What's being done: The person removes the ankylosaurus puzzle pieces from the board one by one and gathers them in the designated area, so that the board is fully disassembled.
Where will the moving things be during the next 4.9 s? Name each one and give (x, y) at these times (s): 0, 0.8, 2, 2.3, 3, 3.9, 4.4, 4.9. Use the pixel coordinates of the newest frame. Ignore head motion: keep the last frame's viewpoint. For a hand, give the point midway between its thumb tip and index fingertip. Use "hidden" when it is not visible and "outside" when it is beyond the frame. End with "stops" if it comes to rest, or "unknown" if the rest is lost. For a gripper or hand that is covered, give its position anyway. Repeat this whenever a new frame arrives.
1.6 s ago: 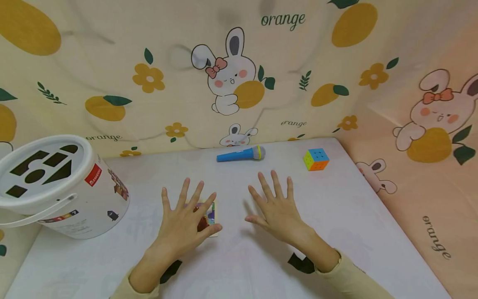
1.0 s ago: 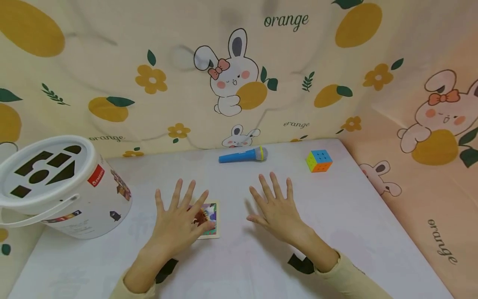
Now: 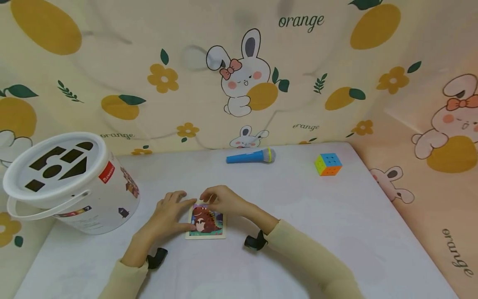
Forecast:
pink and red corner puzzle piece: (197, 210) (197, 209) (197, 208) (197, 207) (197, 207) (197, 207) (202, 200) (228, 192)
right hand: (209, 203) (202, 202) (201, 211) (198, 209) (198, 206) (199, 206) (205, 199) (230, 189)

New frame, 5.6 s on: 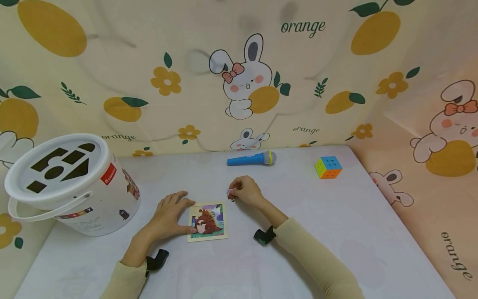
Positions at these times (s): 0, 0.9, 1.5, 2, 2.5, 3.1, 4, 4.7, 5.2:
right hand: (234, 190) (234, 191) (234, 191) (214, 203) (207, 214) (207, 214) (206, 214) (208, 209) (209, 208)

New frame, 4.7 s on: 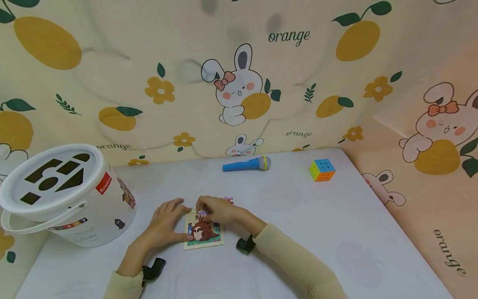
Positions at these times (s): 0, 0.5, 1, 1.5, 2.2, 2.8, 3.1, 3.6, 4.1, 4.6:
pink and red edge puzzle piece with spikes: (203, 214) (204, 213) (200, 210) (213, 199) (239, 197) (241, 199) stops
right hand: (204, 215) (205, 213) (203, 208) (219, 197) (244, 194) (248, 196) stops

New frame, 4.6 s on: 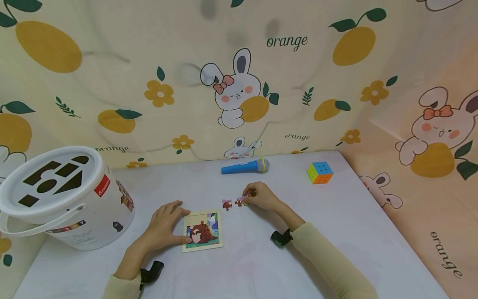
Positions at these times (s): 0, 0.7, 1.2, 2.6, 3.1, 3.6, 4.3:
right hand: (248, 198) (247, 198) (248, 197) (212, 220) (212, 223) stops

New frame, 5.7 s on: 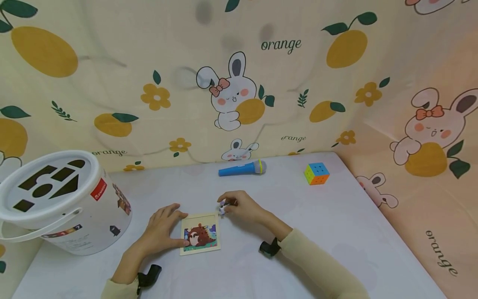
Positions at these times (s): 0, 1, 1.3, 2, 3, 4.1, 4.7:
lilac and white corner puzzle piece: (223, 208) (254, 202) (253, 202) (254, 202) hidden (255, 203) (255, 203)
right hand: (226, 205) (257, 198) (256, 198) (257, 197) (229, 203) (193, 226) (191, 229)

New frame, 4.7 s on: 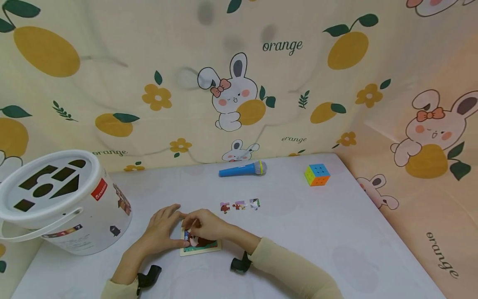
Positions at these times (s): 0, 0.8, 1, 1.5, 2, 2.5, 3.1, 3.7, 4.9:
blue and red puzzle piece with dinosaur face: (189, 235) (188, 235) (188, 235) (188, 235) (188, 234) (187, 233) (190, 227) (209, 215) (227, 222)
right hand: (191, 230) (188, 232) (188, 232) (190, 234) (191, 233) (191, 234) (190, 231) (210, 212) (227, 218)

